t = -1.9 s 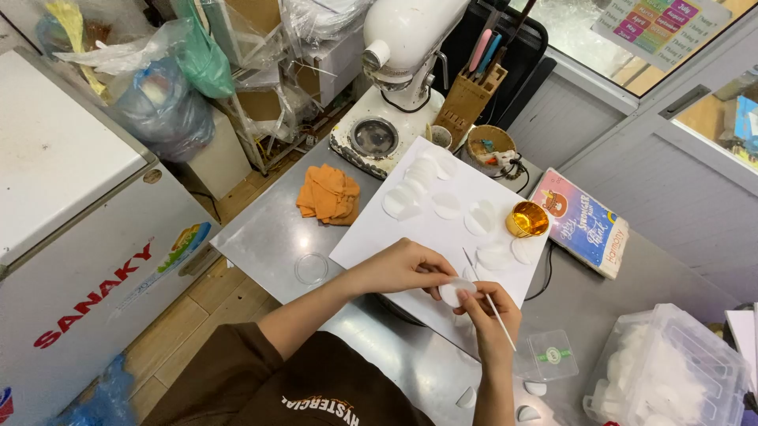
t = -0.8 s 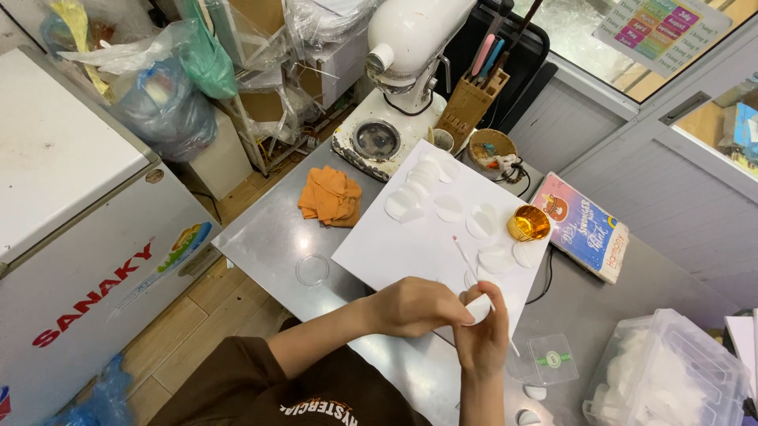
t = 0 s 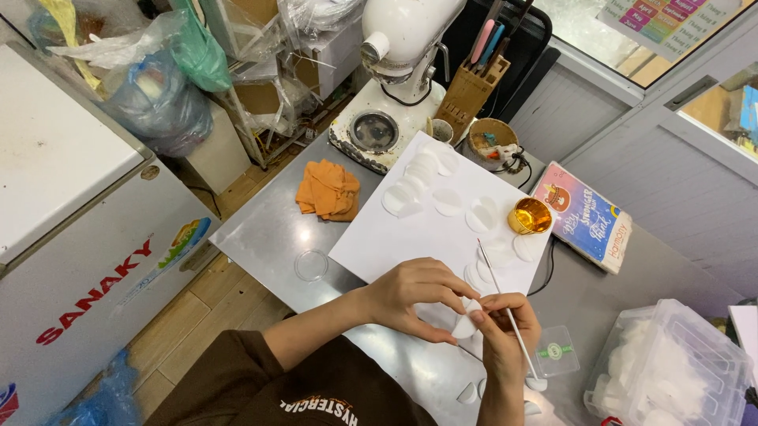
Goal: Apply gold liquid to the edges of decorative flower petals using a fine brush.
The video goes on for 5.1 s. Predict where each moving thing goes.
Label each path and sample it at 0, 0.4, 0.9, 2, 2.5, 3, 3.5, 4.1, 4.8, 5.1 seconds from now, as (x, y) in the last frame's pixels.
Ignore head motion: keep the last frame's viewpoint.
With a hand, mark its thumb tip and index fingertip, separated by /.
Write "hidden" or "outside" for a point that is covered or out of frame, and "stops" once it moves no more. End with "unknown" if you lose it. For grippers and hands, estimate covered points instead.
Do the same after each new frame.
fine white-handled brush: (507, 309) (507, 311) (508, 316) (567, 230) (572, 284) (501, 341) (526, 354) (600, 328) (516, 335) (502, 327)
stack of white petals: (467, 318) (464, 303) (463, 306) (443, 299) (439, 296) (447, 311) (445, 313) (447, 316) (434, 306) (429, 301)
left hand: (453, 342)/(456, 312) (455, 327)/(455, 292) (450, 330)/(454, 295) (431, 305)/(444, 285) (421, 298)/(435, 281) (431, 319)/(439, 291) (429, 323)/(437, 290) (433, 337)/(444, 299) (414, 314)/(465, 250) (414, 310)/(470, 251)
right hand: (478, 312)/(491, 304) (487, 324)/(489, 297) (479, 323)/(488, 305) (576, 224)/(574, 225) (585, 288)/(577, 278) (479, 323)/(489, 321) (521, 347)/(504, 330) (583, 317)/(560, 307) (488, 316)/(482, 310) (474, 306)/(469, 301)

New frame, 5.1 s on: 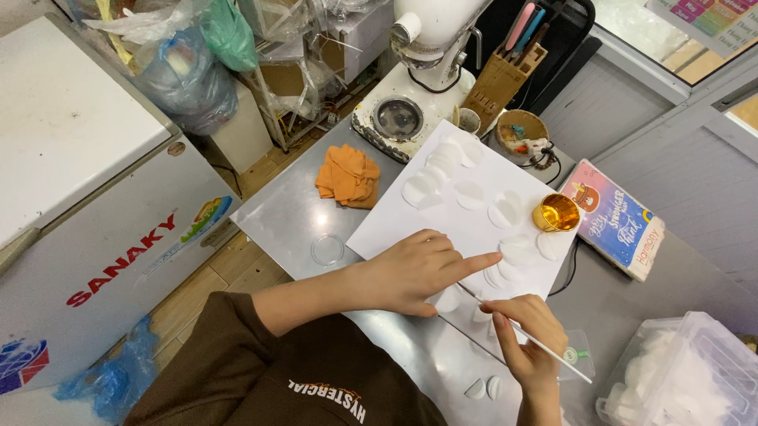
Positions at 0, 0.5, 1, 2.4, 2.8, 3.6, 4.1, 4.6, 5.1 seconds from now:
fine white-handled brush: (523, 333) (583, 338) (517, 320) (519, 324) (508, 331) (508, 321) (500, 327) (607, 239) (552, 351)
stack of white petals: (448, 299) (449, 286) (417, 284) (466, 302) (462, 305) (467, 290) (470, 297) (451, 285) (457, 292)
left hand: (431, 307)/(496, 252) (431, 313)/(468, 231) (402, 298)/(432, 240) (453, 309)/(470, 295) (457, 309)/(453, 297) (460, 286)/(458, 277) (460, 296)/(471, 279) (445, 273)/(454, 268) (452, 277)/(464, 280)
right hand: (495, 309)/(490, 303) (568, 322)/(568, 303) (478, 326)/(501, 317) (457, 318)/(498, 315) (448, 324)/(487, 317) (469, 306)/(492, 311) (474, 304)/(479, 303) (620, 215)/(595, 216) (547, 343)/(535, 317)

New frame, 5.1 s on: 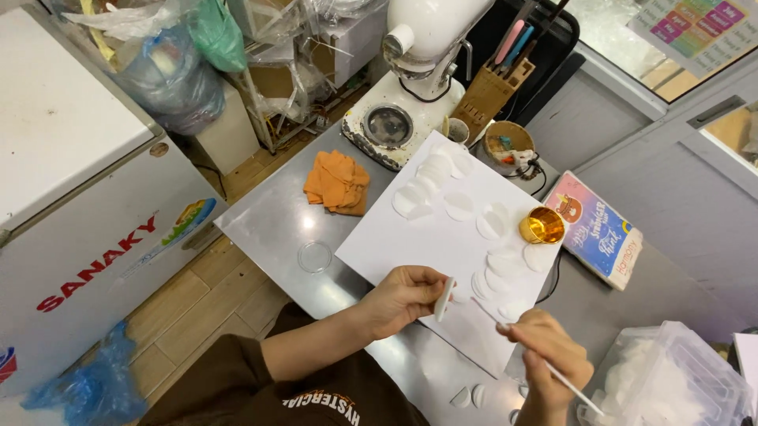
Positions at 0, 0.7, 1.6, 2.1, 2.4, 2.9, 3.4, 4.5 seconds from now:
fine white-handled brush: (539, 357) (520, 374) (532, 351) (532, 353) (534, 335) (533, 340) (537, 344) (527, 331)
stack of white petals: (444, 298) (447, 305) (515, 320) (510, 322) (507, 304) (496, 301) (508, 303) (486, 310)
white petal: (493, 221) (493, 221) (493, 221) (501, 224) (506, 226) (501, 302) hidden hidden
left hand: (440, 284)/(451, 286) (442, 288)/(453, 290) (460, 209)/(465, 195) (492, 218)/(493, 209) (493, 238)/(480, 228) (496, 296)/(475, 293) (506, 309)/(518, 295) (480, 316)/(472, 301)
right hand: (534, 349)/(521, 323) (495, 369)/(482, 349) (526, 326)/(531, 311) (522, 330)/(526, 315) (521, 315)/(527, 299) (504, 308)/(514, 308) (513, 310)/(522, 312) (491, 312)/(508, 299)

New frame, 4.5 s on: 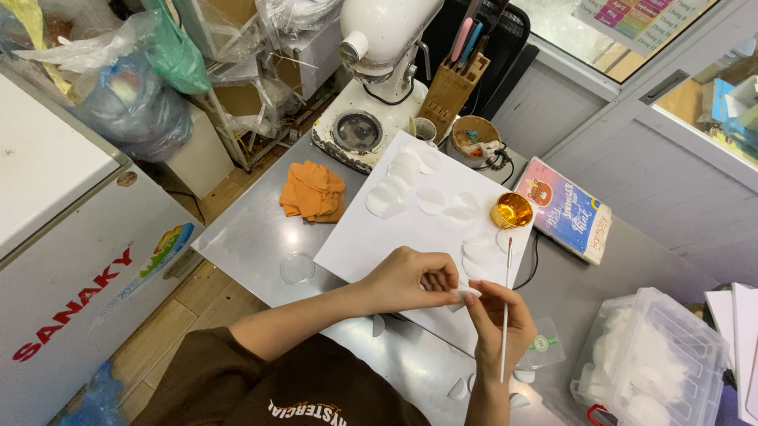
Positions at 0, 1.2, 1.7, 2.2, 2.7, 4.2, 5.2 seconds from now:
fine white-handled brush: (506, 310) (488, 324) (487, 325) (494, 315) (479, 311) (507, 331) (478, 361)
stack of white petals: (464, 295) (463, 308) (462, 308) (456, 275) (452, 288) (438, 286) (440, 296)
left hand: (457, 300)/(449, 287) (444, 333)/(471, 285) (438, 324)/(463, 281) (442, 303)/(458, 235) (442, 302)/(454, 277) (427, 278)/(434, 274) (430, 287)/(437, 282)
right hand: (470, 297)/(485, 282) (467, 323)/(468, 293) (456, 322)/(465, 294) (500, 306)/(482, 276) (453, 305)/(457, 281) (507, 327)/(499, 303) (494, 361)/(478, 341)

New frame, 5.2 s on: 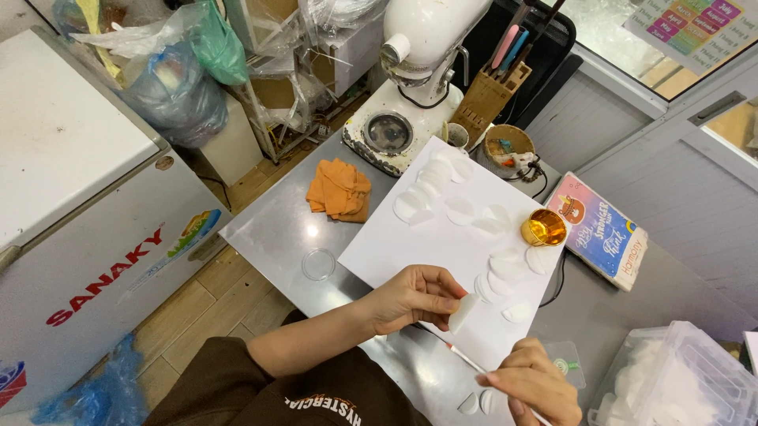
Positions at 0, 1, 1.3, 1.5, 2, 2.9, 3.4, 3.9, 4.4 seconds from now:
fine white-handled brush: (497, 385) (558, 385) (548, 380) (545, 381) (539, 372) (518, 344) (517, 345) (512, 342) (511, 342)
stack of white petals: (463, 312) (545, 361) (527, 363) (523, 361) (511, 349) (511, 315) (505, 316) (500, 307) (504, 309)
white petal: (497, 217) (497, 217) hidden hidden hidden (498, 236) (492, 285) (500, 305) (504, 307)
left hand: (454, 302)/(461, 297) (492, 201)/(491, 200) (498, 214)/(514, 216) (490, 209)/(501, 200) (487, 203)/(489, 194) (485, 234)/(473, 230) (487, 279)/(489, 263) (493, 298)/(490, 301) (495, 302)/(493, 305)
right hand: (515, 386)/(499, 364) (547, 369)/(547, 365) (546, 397)/(538, 362) (545, 390)/(535, 361) (525, 365)/(525, 355) (512, 323)/(524, 313) (507, 324)/(516, 316) (505, 318)/(506, 319) (505, 317)/(507, 319)

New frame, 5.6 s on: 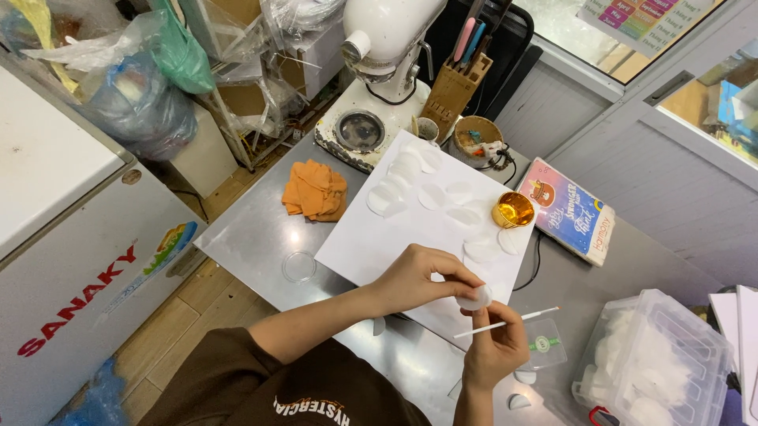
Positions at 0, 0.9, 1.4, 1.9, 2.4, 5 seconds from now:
fine white-handled brush: (507, 322) (493, 325) (488, 329) (503, 334) (510, 346) hidden
stack of white petals: (474, 297) (468, 311) (460, 320) (476, 329) (480, 336) (451, 320)
left hand: (469, 296)/(478, 285) (461, 326)/(475, 300) (466, 297)/(470, 295) (455, 357)/(489, 315) (469, 341)/(492, 328) (418, 245)/(409, 238)
right hand: (478, 304)/(486, 300) (474, 313)/(470, 318) (472, 316)/(467, 322) (491, 343)/(487, 330) (492, 349)/(492, 345) (530, 357)/(533, 343)

